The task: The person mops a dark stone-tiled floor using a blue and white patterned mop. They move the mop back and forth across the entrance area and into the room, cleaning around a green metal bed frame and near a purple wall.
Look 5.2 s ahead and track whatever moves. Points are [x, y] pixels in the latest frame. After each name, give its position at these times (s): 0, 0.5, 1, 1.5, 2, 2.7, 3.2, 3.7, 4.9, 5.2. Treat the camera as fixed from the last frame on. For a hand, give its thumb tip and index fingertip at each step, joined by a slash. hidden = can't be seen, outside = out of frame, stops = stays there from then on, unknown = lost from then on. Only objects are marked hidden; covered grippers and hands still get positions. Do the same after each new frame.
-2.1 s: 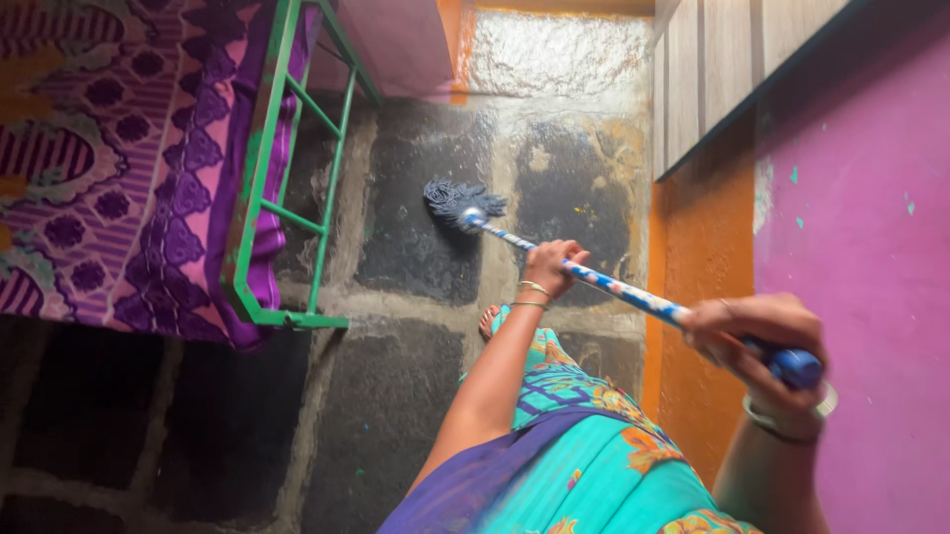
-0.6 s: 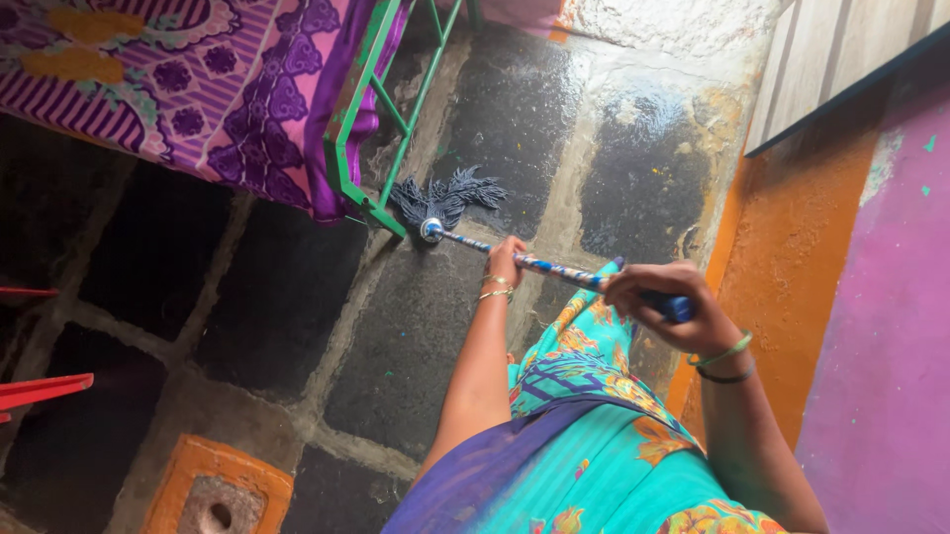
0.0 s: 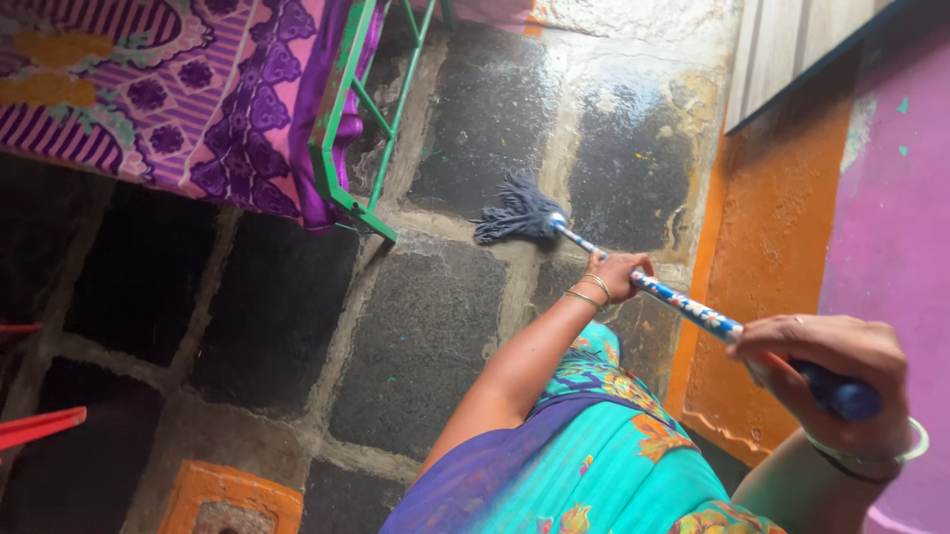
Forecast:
blue and white patterned string mop: [641, 280] [573, 269] [463, 280] [545, 281] [699, 333] [624, 313] [473, 334] [513, 331] [559, 349] [489, 349]
left hand: [647, 285]/[648, 278] [575, 250]/[573, 256] [468, 273]/[468, 270] [541, 272]/[547, 265] [687, 326]/[694, 321] [620, 284]/[618, 284] [484, 315]/[475, 312] [532, 302]/[527, 306] [575, 323]/[561, 324] [504, 323]/[493, 326]
right hand: [758, 358]/[748, 347] [737, 340]/[729, 332] [544, 325]/[535, 320] [668, 353]/[660, 348] [821, 433]/[807, 421] [723, 443]/[715, 431] [551, 398]/[539, 394] [638, 398]/[634, 397] [675, 468]/[676, 456] [556, 415]/[549, 409]

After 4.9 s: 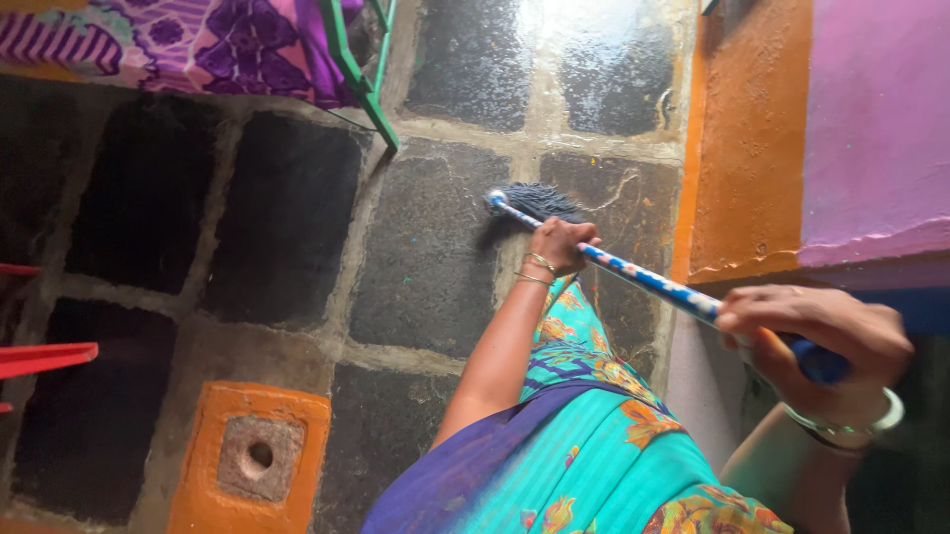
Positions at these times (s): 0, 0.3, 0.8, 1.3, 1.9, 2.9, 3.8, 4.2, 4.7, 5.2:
blue and white patterned string mop: [592, 252] [517, 260] [511, 258] [573, 265] [654, 312] [559, 308] [463, 305] [480, 310] [600, 351] [645, 399]
left hand: [598, 242]/[584, 244] [524, 246]/[512, 250] [517, 245]/[510, 245] [584, 238]/[571, 221] [654, 304]/[660, 282] [554, 271]/[565, 228] [467, 281]/[455, 243] [494, 285]/[481, 250] [634, 323]/[622, 282] [645, 382]/[654, 370]
right hand: [739, 326]/[743, 310] [606, 296]/[599, 289] [578, 313]/[573, 304] [672, 368]/[658, 355] [683, 373]/[672, 346] [566, 350]/[584, 300] [480, 357]/[457, 339] [506, 371]/[490, 348] [677, 491]/[673, 460] [689, 507]/[672, 490]

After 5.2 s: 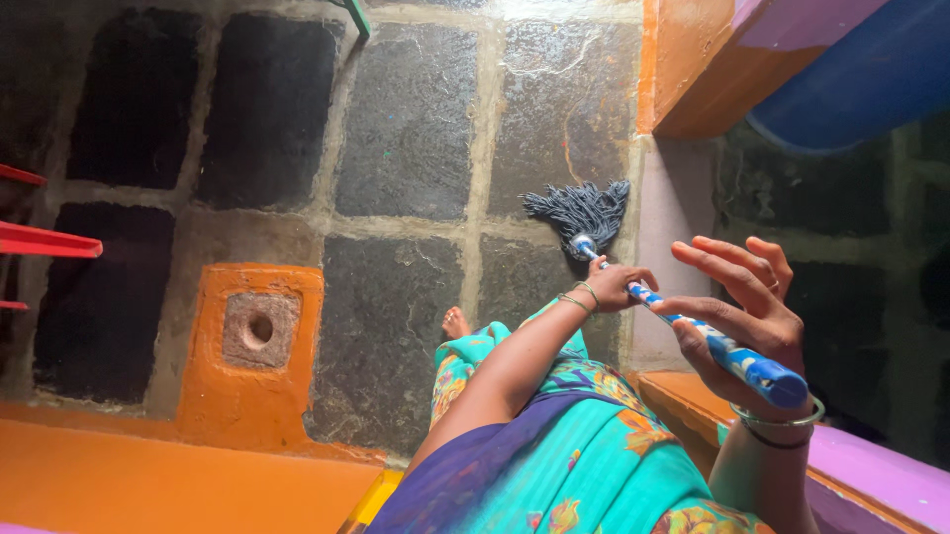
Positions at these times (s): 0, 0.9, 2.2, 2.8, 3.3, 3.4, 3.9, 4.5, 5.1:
blue and white patterned string mop: [641, 292] [483, 243] [450, 209] [530, 169] [586, 231] [583, 223] [477, 135] [386, 107] [413, 36]
left hand: [645, 302]/[653, 292] [487, 234]/[483, 222] [450, 214]/[444, 196] [539, 174]/[546, 156] [598, 253]/[611, 251] [595, 241]/[608, 242] [516, 133]/[517, 135] [428, 123]/[423, 121] [433, 70]/[428, 54]
right hand: [677, 326]/[659, 307] [536, 261]/[531, 256] [490, 196]/[498, 194] [561, 178]/[570, 177] [648, 209]/[658, 218] [621, 213]/[633, 211] [445, 168]/[447, 158] [379, 136]/[375, 125] outside

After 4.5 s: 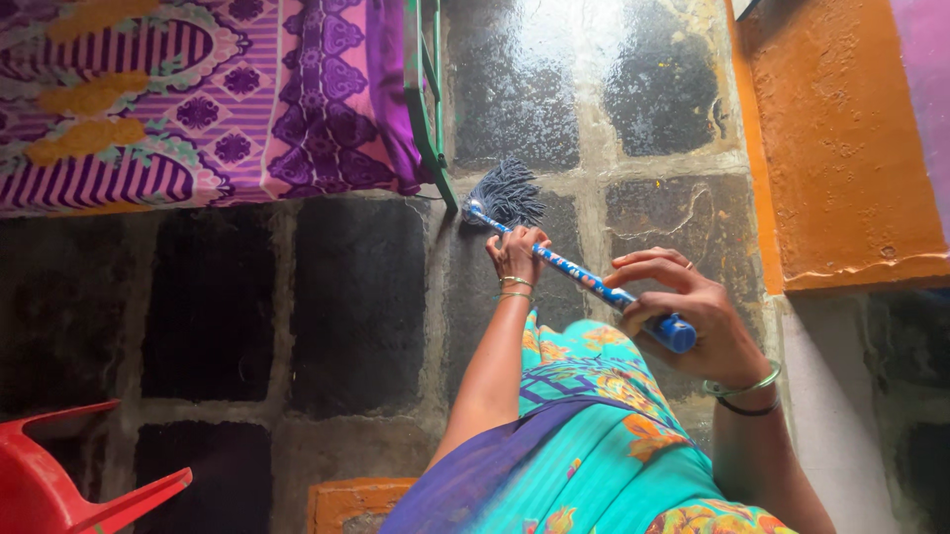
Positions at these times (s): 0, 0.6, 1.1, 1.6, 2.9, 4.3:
blue and white patterned string mop: [546, 254] [568, 183] [620, 79] [771, 5] outside outside
left hand: [549, 245]/[544, 243] [548, 192]/[543, 178] [586, 107]/[582, 89] [750, 58]/[758, 41] outside outside
right hand: [624, 330]/[632, 325] [646, 170]/[661, 161] [748, 22]/outside outside outside outside

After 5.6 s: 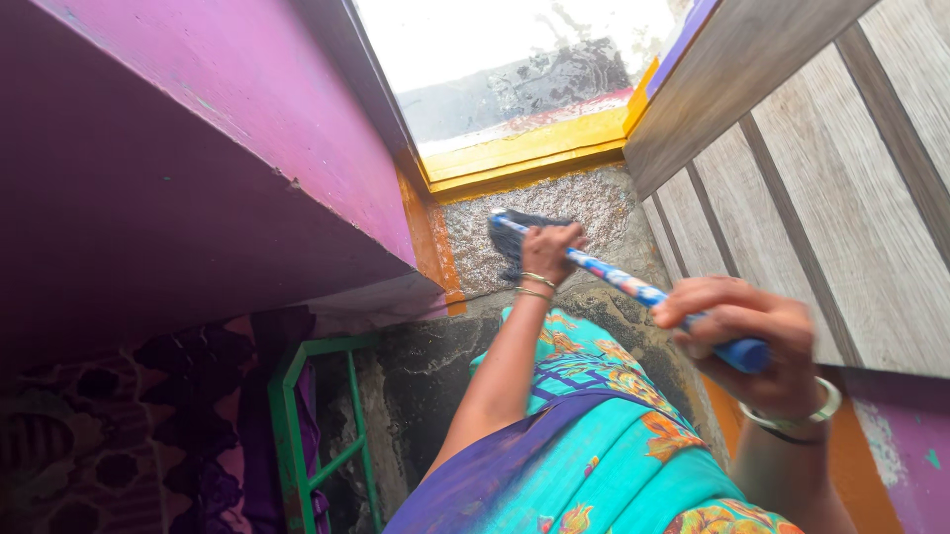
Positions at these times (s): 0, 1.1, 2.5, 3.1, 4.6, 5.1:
blue and white patterned string mop: [580, 258] [675, 254] [697, 281] [603, 296] [516, 365] [561, 329]
left hand: [587, 238]/[577, 237] [656, 237]/[649, 222] [665, 278]/[665, 261] [588, 289]/[586, 276] [503, 330]/[496, 336] [566, 285]/[549, 290]
right hand: [672, 342]/[699, 348] [903, 321]/[924, 311] outside [811, 248]/[812, 232] [609, 335]/[606, 334] [698, 337]/[705, 331]

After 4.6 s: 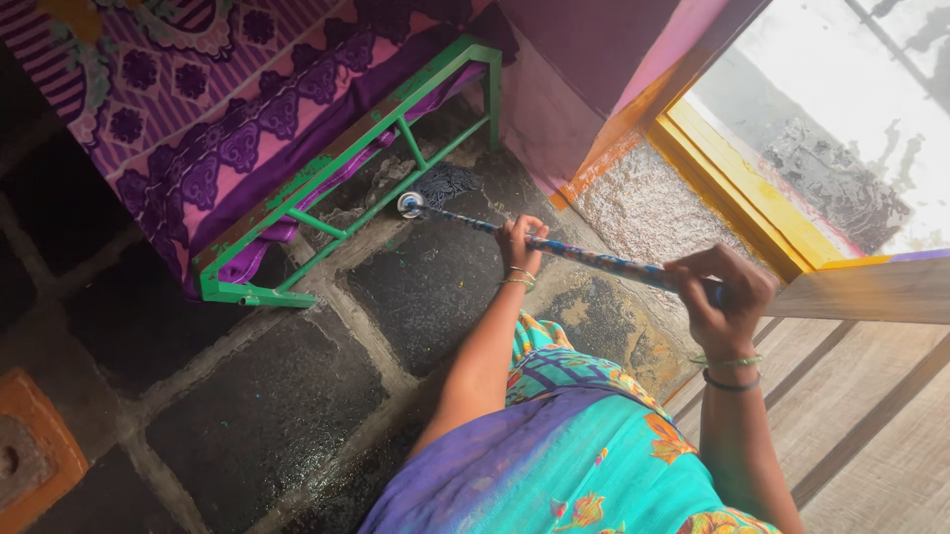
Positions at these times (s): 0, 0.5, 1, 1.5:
blue and white patterned string mop: [548, 245] [616, 250] [617, 293] [586, 344]
left hand: [548, 226]/[538, 224] [634, 241]/[617, 232] [609, 285]/[611, 281] [580, 339]/[582, 340]
right hand: [678, 267]/[675, 265] [768, 319]/[774, 323] [732, 389]/[721, 365] [711, 459]/[706, 447]

